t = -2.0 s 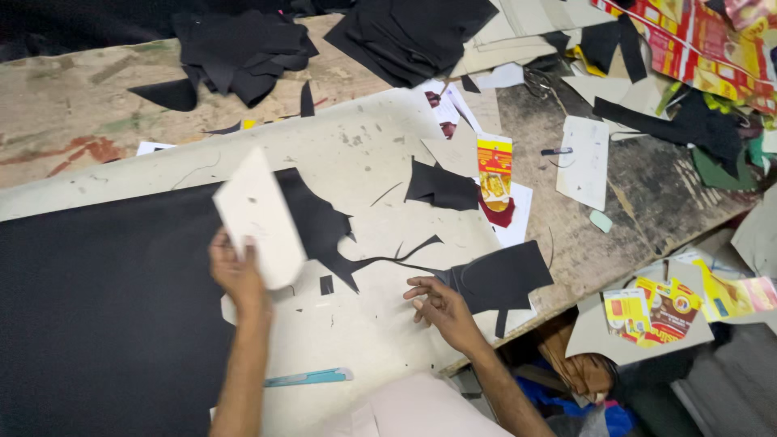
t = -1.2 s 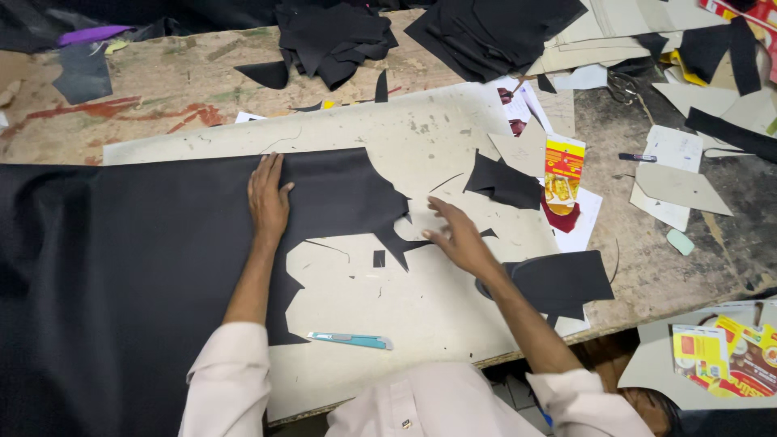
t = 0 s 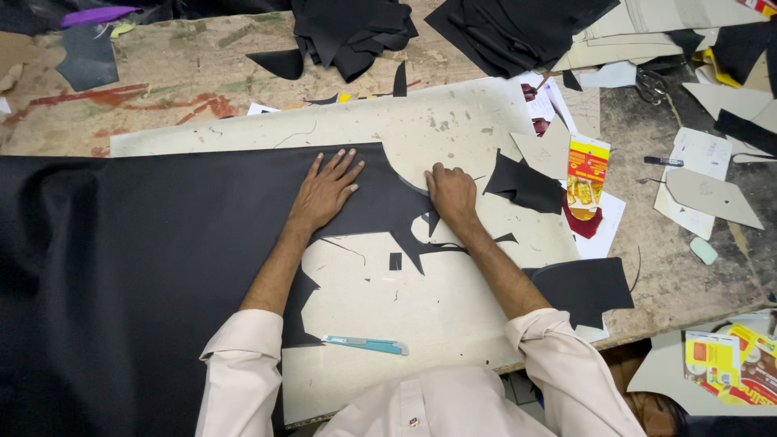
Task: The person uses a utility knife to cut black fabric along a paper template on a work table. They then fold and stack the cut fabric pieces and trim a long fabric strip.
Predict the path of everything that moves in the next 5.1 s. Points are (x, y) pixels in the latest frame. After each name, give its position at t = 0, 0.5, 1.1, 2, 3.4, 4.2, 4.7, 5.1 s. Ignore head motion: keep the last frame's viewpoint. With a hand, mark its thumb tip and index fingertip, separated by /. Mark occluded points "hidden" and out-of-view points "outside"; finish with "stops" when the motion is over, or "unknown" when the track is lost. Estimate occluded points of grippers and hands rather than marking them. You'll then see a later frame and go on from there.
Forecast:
chevron card template with an orange printed side: (543, 151) (543, 151) (543, 151) hidden (357, 183) (361, 192) (363, 187) (360, 186)
left hand: (356, 188)/(360, 162) (338, 171)/(346, 143) (351, 167)/(336, 138) (357, 173)/(342, 143) (342, 169)/(342, 153) (360, 191)/(353, 162) (366, 187)/(347, 143) (354, 177)/(344, 140)
right hand: (428, 174)/(437, 176) (347, 228)/(352, 189) (529, 163)/(522, 129) (543, 171)/(530, 148) (372, 176)/(378, 152) (395, 220)/(391, 212) (379, 222)/(398, 197) (369, 217)/(391, 204)

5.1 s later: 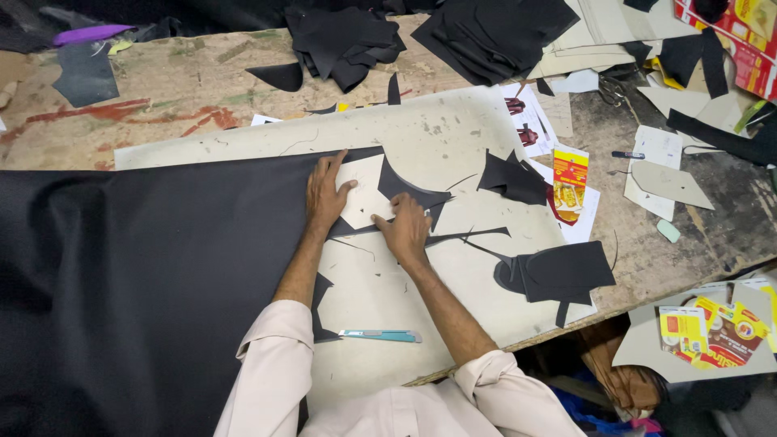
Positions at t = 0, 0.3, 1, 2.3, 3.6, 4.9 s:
chevron card template with an orange printed side: (363, 192) (355, 194) (373, 196) stops
turquoise utility knife: (380, 335) (380, 335) (380, 335) (380, 335) (380, 335) (432, 243)
left hand: (354, 185)/(344, 151) (336, 175)/(325, 146) (372, 213)/(362, 175) (375, 209)/(364, 178) (376, 207)/(366, 179) (373, 219)/(381, 183)
right hand: (372, 222)/(391, 208) (370, 215)/(388, 201) (385, 236)/(383, 222) (398, 229)/(400, 219) (401, 228)/(402, 220) (435, 247)/(429, 234)

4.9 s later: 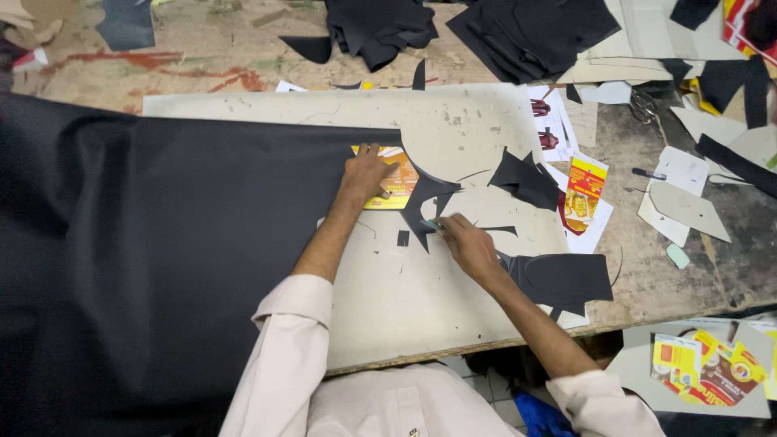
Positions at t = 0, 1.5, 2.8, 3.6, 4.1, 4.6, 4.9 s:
turquoise utility knife: (438, 228) (427, 189) (423, 153) (448, 203) (390, 142) (424, 149) (474, 161)
left hand: (384, 197)/(398, 163) (396, 174)/(397, 167) (380, 173)/(398, 161) (381, 178)/(397, 162) (385, 185)/(394, 168) (378, 190)/(397, 167) (379, 181)/(397, 167)
right hand: (441, 233)/(437, 219) (433, 195)/(418, 196) (424, 156)/(424, 146) (457, 207)/(451, 201) (371, 143)/(366, 137) (401, 153)/(390, 144) (482, 165)/(471, 154)

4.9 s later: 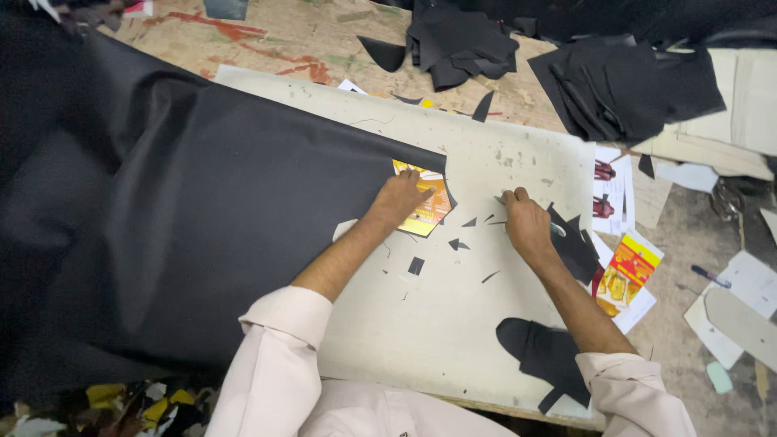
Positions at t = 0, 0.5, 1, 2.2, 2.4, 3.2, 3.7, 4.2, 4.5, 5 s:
chevron card template with an orange printed side: (425, 200) (420, 204) (420, 212) (424, 216) (427, 215) (366, 184) (368, 186) stops
turquoise utility knife: (507, 203) (398, 199) (396, 178) (366, 262) (439, 240) (444, 220) (468, 227) (408, 245) (379, 239) (373, 239)
chevron-shaped black fabric piece: hidden hidden hidden hidden hidden (424, 201) (432, 208) (475, 225) stops
left hand: (409, 197)/(431, 187) (400, 173)/(422, 182) (407, 177)/(436, 186) (432, 183)/(435, 184) (418, 202)/(431, 184) (362, 169)/(379, 144) (346, 221)/(371, 177) stops
right hand: (514, 209)/(506, 194) (396, 202)/(402, 190) (391, 181)/(395, 170) (361, 269)/(371, 264) (422, 236)/(447, 235) (431, 219)/(443, 231) (454, 215)/(466, 222) (404, 240)/(412, 227) (372, 236)/(381, 217) (364, 237)/(380, 216)

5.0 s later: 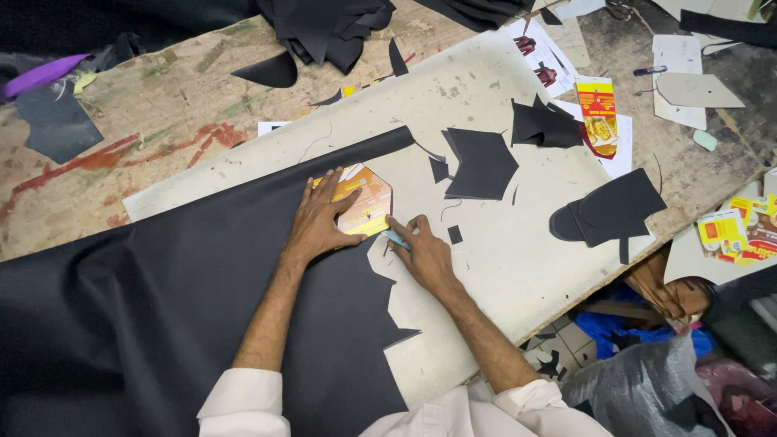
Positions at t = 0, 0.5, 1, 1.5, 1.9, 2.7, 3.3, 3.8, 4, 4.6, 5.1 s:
chevron card template with an orange printed side: (364, 202) (362, 206) (357, 204) (359, 206) (354, 206) (352, 200) (340, 207) (348, 206) (348, 205) (368, 204) (369, 208)
turquoise utility knife: (398, 240) (403, 241) (420, 238) (364, 236) (375, 235) (336, 157) (373, 160) (368, 177) (406, 205) (322, 199) (326, 200)
left hand: (361, 242)/(361, 192) (363, 235)/(360, 191) (352, 228)/(360, 196) (356, 211)/(356, 204) (345, 227)/(360, 200) (350, 207)/(362, 188) (348, 218)/(349, 203) (341, 217)/(356, 200) (334, 214)/(354, 201) (320, 187)/(346, 183) (330, 188)/(357, 184)
right hand: (389, 245)/(388, 218) (394, 252)/(395, 223) (424, 247)/(423, 238) (353, 254)/(336, 254) (362, 253)/(347, 249) (321, 174)/(310, 168) (359, 174)/(342, 169) (373, 180)/(366, 177) (410, 212)/(405, 207) (315, 206)/(314, 193) (315, 209)/(312, 195)

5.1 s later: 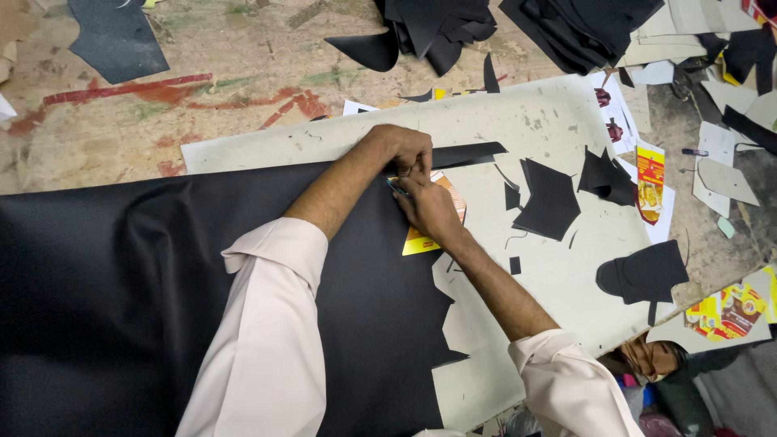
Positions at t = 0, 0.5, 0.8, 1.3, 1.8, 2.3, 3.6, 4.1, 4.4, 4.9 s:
chevron card template with an orange printed side: (433, 209) (433, 207) (436, 206) (445, 211) (451, 199) (458, 198) (398, 141) (395, 141) (394, 138) (387, 127)
turquoise utility knife: (399, 189) (423, 216) (434, 229) (424, 250) (469, 259) (491, 208) (511, 277) stops
chevron-shaped black fabric piece: (548, 200) (548, 200) (548, 200) (548, 200) (548, 200) (548, 200) (548, 200) (567, 211) (531, 23) outside
chevron-shaped black fabric piece: hidden hidden hidden hidden hidden (489, 243) (723, 28) (724, 5) stops
left hand: (401, 178)/(427, 181) (403, 178)/(430, 186) (424, 192)/(427, 185) (417, 194)/(435, 186) (430, 188)/(437, 171) (438, 176)/(443, 156) (382, 155)/(369, 149) (380, 152)/(368, 145) (378, 150)/(366, 141) (368, 141)/(358, 134)
right hand: (397, 198)/(397, 183) (418, 217)/(414, 201) (430, 231)/(425, 213) (418, 241)/(424, 234) (459, 264)/(462, 253) (478, 198)/(478, 202) (620, 70)/(654, 46) (568, 196)/(567, 180) (574, 5)/outside (544, 254)/(533, 246)

